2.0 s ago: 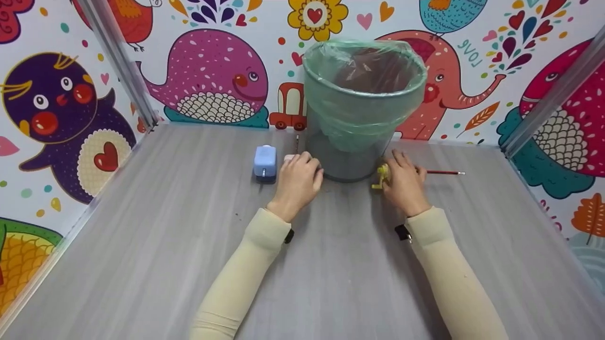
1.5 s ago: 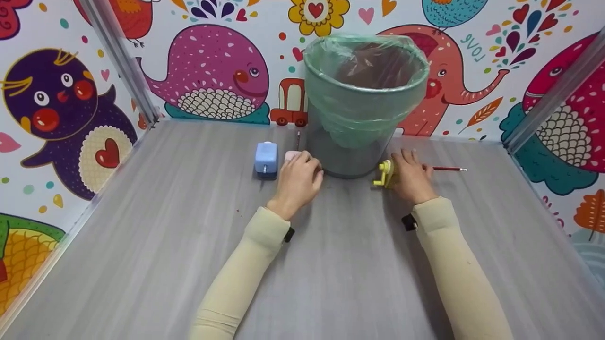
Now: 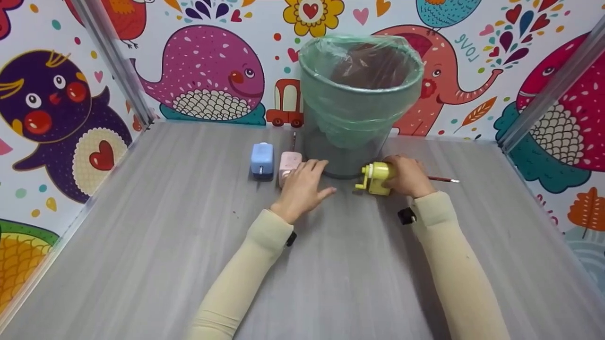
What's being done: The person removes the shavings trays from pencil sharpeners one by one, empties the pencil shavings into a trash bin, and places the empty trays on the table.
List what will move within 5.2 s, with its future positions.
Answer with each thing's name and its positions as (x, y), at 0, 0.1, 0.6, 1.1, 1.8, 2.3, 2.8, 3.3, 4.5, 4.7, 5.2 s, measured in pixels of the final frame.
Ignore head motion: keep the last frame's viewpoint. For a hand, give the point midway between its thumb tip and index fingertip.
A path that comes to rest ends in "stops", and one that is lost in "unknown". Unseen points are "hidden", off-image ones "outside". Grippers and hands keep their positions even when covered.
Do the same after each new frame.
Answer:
yellow crank pencil sharpener with red pencil: (379, 177) (372, 179) (345, 186) (332, 191) (325, 194) (321, 194) (315, 193) (312, 193) (312, 186) stops
left hand: (331, 180) (334, 182) (336, 184) (328, 186) (321, 195) (315, 198) (309, 196) (306, 196) (305, 188) stops
right hand: (383, 179) (375, 181) (346, 188) (336, 193) (326, 196) (326, 197) (326, 195) (330, 194) (333, 192) (335, 184) (327, 204)

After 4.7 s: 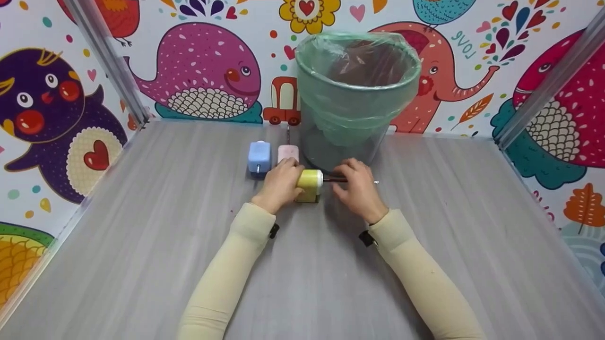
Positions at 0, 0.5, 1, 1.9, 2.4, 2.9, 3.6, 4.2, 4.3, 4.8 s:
translucent yellow shavings tray: (313, 195) (315, 193) (318, 193) (320, 190) stops
right hand: (332, 182) (325, 202) (317, 196) (315, 196) (314, 196) (314, 194) (315, 197) (314, 193) (315, 196) (317, 201)

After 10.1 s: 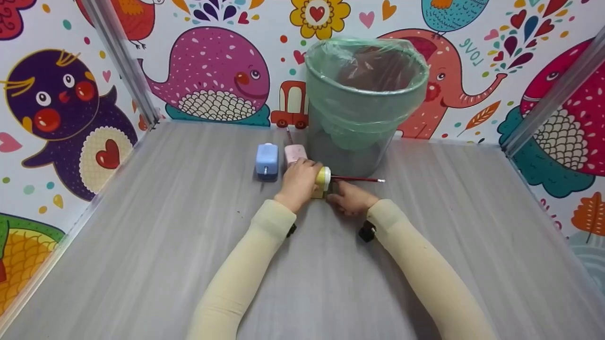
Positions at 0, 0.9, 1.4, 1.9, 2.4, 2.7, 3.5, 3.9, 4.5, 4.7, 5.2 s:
translucent yellow shavings tray: (331, 189) (333, 189) (335, 189) (341, 189) (352, 188) (362, 188) (388, 174) (390, 167) (378, 167) (372, 164) (368, 148)
right hand: (328, 197) (328, 196) (336, 195) (346, 199) (359, 202) (368, 200) (391, 182) (393, 178) (382, 176) (377, 173) (376, 162)

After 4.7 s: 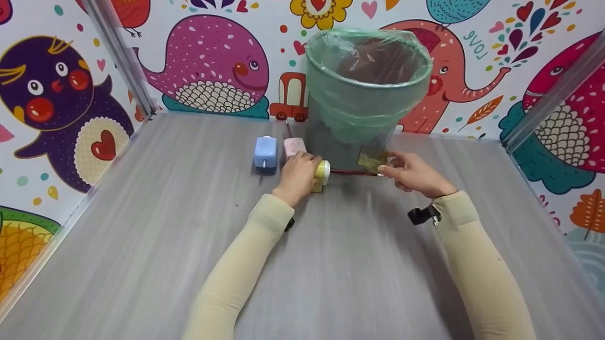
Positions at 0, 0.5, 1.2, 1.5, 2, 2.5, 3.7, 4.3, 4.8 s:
translucent yellow shavings tray: (372, 159) (369, 142) (380, 109) (388, 94) (397, 78) (402, 69) (399, 71) (392, 71) (400, 69)
right hand: (377, 168) (376, 156) (389, 121) (397, 105) (405, 83) (401, 70) (394, 74) (391, 72) (400, 66)

